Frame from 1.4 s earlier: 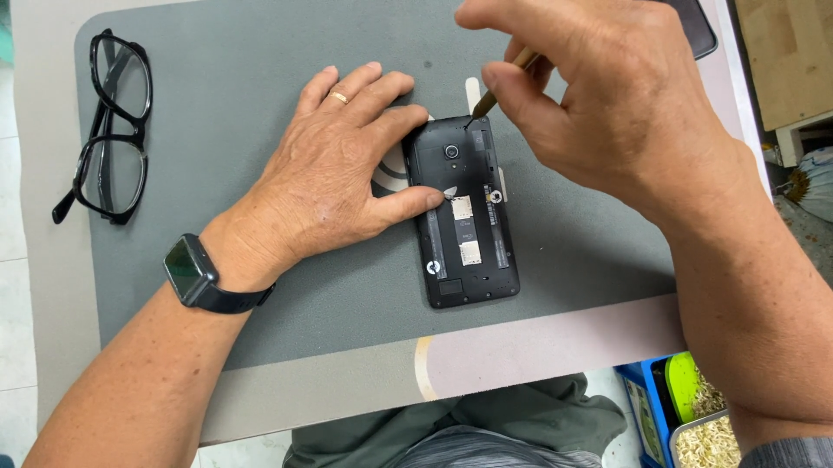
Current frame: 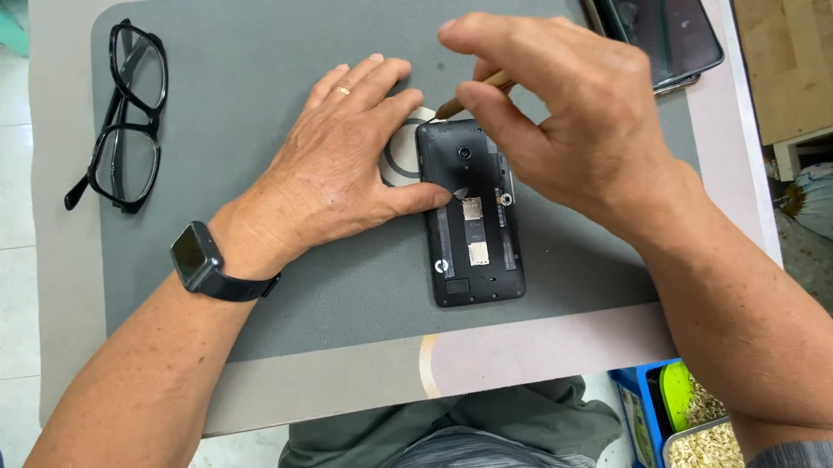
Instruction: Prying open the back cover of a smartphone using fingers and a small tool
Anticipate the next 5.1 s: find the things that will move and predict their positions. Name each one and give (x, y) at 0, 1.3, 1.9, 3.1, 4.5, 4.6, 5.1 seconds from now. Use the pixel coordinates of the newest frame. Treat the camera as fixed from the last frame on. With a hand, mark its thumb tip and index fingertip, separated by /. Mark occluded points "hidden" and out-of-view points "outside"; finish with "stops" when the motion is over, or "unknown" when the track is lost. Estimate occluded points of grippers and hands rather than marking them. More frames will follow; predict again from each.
small gold screwdriver: (474, 95) (473, 97) (477, 141) (485, 145) (541, 123) (542, 123) (550, 127)
left hand: (443, 203)/(420, 109) (444, 203)/(431, 114) (431, 218)/(432, 119) (432, 213)/(433, 115) (436, 212)/(433, 126) stops
right hand: (473, 72)/(452, 36) (479, 83)/(442, 41) (478, 113)/(434, 97) (470, 119)/(442, 102) (530, 92)/(497, 93) (530, 94)/(498, 96) (518, 113)/(510, 98)

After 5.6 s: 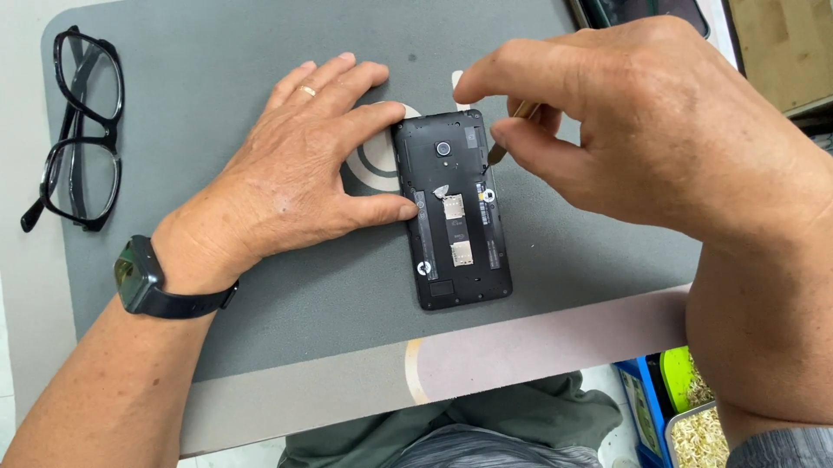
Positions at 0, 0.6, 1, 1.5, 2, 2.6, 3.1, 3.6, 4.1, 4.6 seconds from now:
small gold screwdriver: (519, 121) (518, 117) (522, 109) (434, 160) (433, 161) (429, 171) (426, 170) (423, 175) (421, 173) (416, 179)
right hand: (510, 116)/(471, 95) (504, 107)/(470, 91) (503, 94)/(480, 83) (435, 139)/(405, 144) (443, 133)/(408, 140) (437, 152)/(396, 153) (430, 146)/(396, 149) (433, 153)/(391, 160) (414, 141)/(374, 132) (426, 138)/(385, 137)

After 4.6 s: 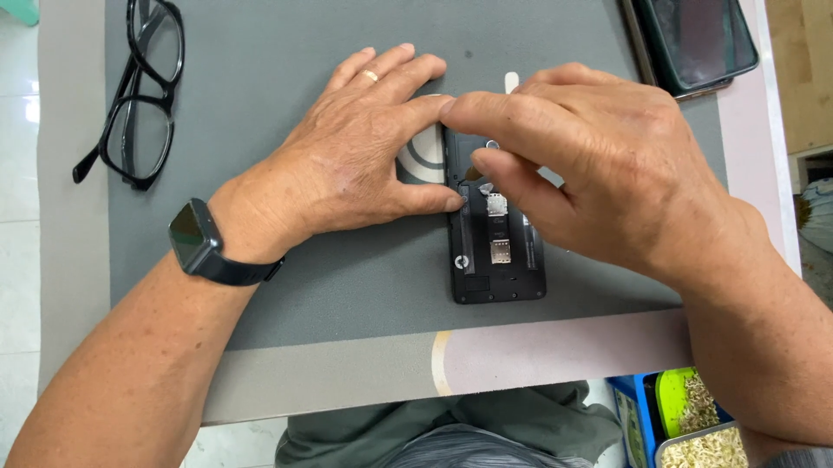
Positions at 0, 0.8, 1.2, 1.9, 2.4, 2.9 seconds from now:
small gold screwdriver: (479, 169) (588, 115) (586, 118) (586, 124) (589, 129) (582, 126)
right hand: (492, 131)/(457, 125) (582, 92)/(542, 63) (581, 97)/(541, 76) (553, 122)/(549, 87) (558, 118)/(554, 93) (555, 114)/(546, 92)

